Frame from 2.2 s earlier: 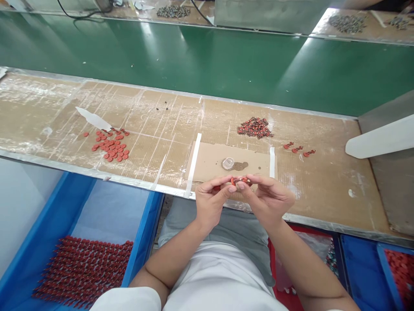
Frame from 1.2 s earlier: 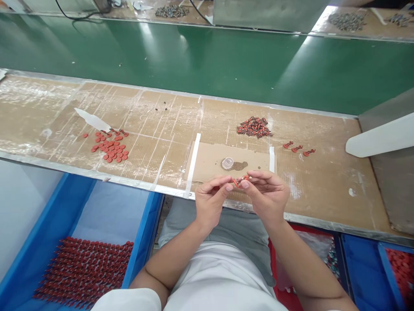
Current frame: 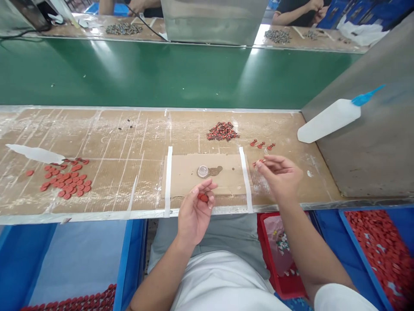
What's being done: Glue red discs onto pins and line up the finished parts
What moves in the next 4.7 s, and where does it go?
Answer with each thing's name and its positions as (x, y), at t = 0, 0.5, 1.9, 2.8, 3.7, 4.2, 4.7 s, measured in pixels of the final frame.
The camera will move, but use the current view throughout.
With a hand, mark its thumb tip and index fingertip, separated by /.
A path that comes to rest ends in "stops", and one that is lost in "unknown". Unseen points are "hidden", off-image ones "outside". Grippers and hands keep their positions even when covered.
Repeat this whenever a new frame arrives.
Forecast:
red disc and pin assembly: (259, 162) (280, 150) (272, 152) stops
red disc: (203, 198) (210, 197) (222, 209) (176, 180) (182, 181) stops
red and metal pin: hidden hidden hidden hidden (232, 140) (231, 146) (226, 154)
left hand: (198, 187)/(209, 181) (202, 185)/(216, 179) (219, 204)/(233, 205) (176, 183)/(177, 175) (180, 184)/(182, 177) stops
right hand: (257, 164)/(262, 158) (275, 152)/(281, 146) (236, 213)/(233, 215) (238, 142)/(237, 135) (232, 143)/(231, 142) (233, 147)/(231, 146) (224, 156)/(224, 151)

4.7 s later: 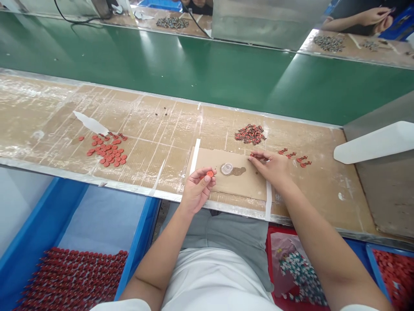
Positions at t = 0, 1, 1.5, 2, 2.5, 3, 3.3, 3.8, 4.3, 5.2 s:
red disc: (210, 174) (211, 173) (210, 173) (221, 177) (230, 185) stops
red and metal pin: (253, 156) (230, 165) (229, 165) (253, 162) (247, 180) (240, 184) (239, 184) (237, 184) stops
left hand: (210, 177)/(209, 169) (210, 177)/(210, 168) (210, 177)/(210, 168) (220, 179)/(221, 172) (229, 188)/(230, 179) (227, 188)/(230, 180) (227, 188)/(229, 181) (226, 187)/(228, 181) (227, 189)/(228, 182) (230, 191)/(229, 183)
right hand: (251, 158)/(252, 154) (232, 169)/(229, 164) (231, 169)/(228, 165) (253, 164)/(254, 159) (244, 185)/(250, 176) (238, 192)/(245, 182) (237, 191)/(243, 182) (235, 192)/(241, 182) stops

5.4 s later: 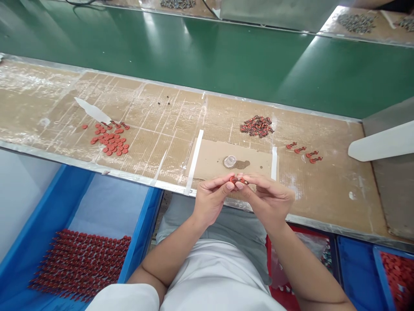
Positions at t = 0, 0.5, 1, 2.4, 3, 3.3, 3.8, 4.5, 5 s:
red disc: (232, 180) (234, 180) (235, 182) (232, 180) (233, 181) (236, 182) (239, 189) (247, 197) (250, 209)
red and metal pin: (241, 180) (243, 181) (244, 183) (241, 180) (243, 179) (246, 178) (249, 184) (255, 190) (259, 201)
left hand: (233, 184)/(231, 175) (234, 185)/(233, 175) (235, 187)/(233, 177) (231, 187)/(229, 181) (235, 189)/(230, 184) (237, 191)/(233, 185) (236, 191)/(232, 188) (242, 201)/(240, 197) (244, 210)/(241, 207)
right hand: (239, 187)/(245, 179) (239, 188)/(244, 181) (239, 189)/(246, 183) (234, 181)/(241, 178) (237, 184)/(244, 177) (241, 183)/(247, 176) (241, 187)/(248, 176) (245, 195)/(251, 178) (245, 203)/(252, 193)

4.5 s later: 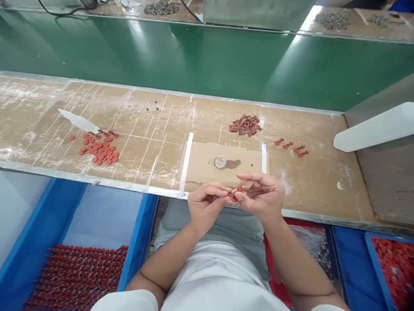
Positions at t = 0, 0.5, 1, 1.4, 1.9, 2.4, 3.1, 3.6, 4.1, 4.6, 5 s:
red disc: (232, 197) (235, 209) (237, 209) (274, 174) (308, 163) (305, 161) stops
red and metal pin: (239, 189) (242, 200) (243, 199) (282, 170) (316, 164) (310, 159) stops
red disc: hidden hidden hidden hidden (225, 188) (228, 188) (229, 191) (240, 191) (226, 185) (200, 168) (200, 167)
left hand: (231, 201)/(227, 196) (233, 209)/(229, 207) (233, 209)/(230, 208) (212, 185)/(219, 186) (223, 181)/(228, 175) (219, 177)/(234, 171) (224, 184)/(237, 172) (235, 192)/(243, 182) (222, 188)/(223, 179) (197, 169)/(196, 162) (199, 168)/(199, 162)
right hand: (233, 194)/(237, 177) (234, 202)/(239, 191) (235, 203)/(240, 184) (276, 173)/(289, 164) (308, 162)/(316, 157) (295, 174)/(300, 168) (234, 193)/(235, 185) (243, 189)/(249, 181) (244, 183)/(248, 175) (264, 126)/(262, 121) (260, 132)/(256, 125)

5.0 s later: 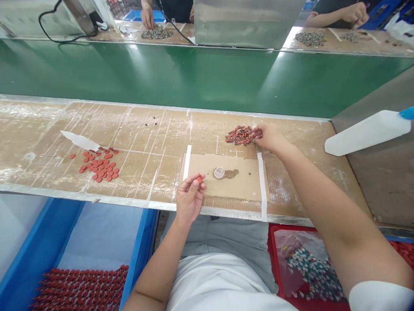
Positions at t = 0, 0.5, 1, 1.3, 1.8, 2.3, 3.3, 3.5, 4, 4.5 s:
red disc: (199, 180) (198, 179) (199, 180) (199, 180) (200, 180) (198, 180) (197, 179) (197, 179) (212, 188) (219, 194)
red and metal pin: (256, 134) (254, 136) (247, 154) (245, 160) (238, 160) (221, 168) (219, 169) (224, 166) (235, 174) (233, 188)
left hand: (198, 181)/(197, 175) (197, 181)/(197, 175) (197, 181)/(198, 174) (198, 181)/(198, 175) (201, 184)/(199, 175) (198, 183)/(198, 174) (197, 183)/(197, 175) (197, 183)/(196, 175) (210, 191)/(211, 182) (218, 198)/(218, 187)
right hand: (255, 141)/(250, 135) (253, 143)/(249, 136) (243, 158)/(245, 149) (241, 163)/(242, 159) (236, 163)/(238, 157) (223, 170)/(222, 165) (220, 173)/(218, 169) (223, 169)/(226, 163) (236, 176)/(235, 172) (232, 195)/(236, 184)

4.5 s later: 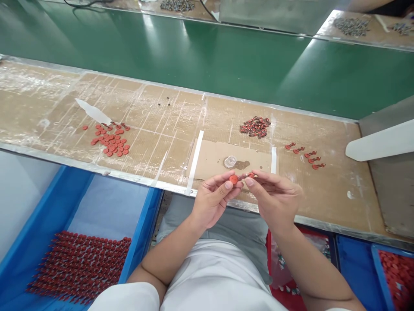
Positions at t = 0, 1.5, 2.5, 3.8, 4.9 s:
red and metal pin: (250, 175) (241, 180) (244, 185) stops
left hand: (233, 184)/(232, 173) (231, 185)/(230, 177) (238, 194)/(233, 181) stops
right hand: (247, 182)/(254, 172) (238, 186)/(244, 178) (241, 192)/(248, 184) stops

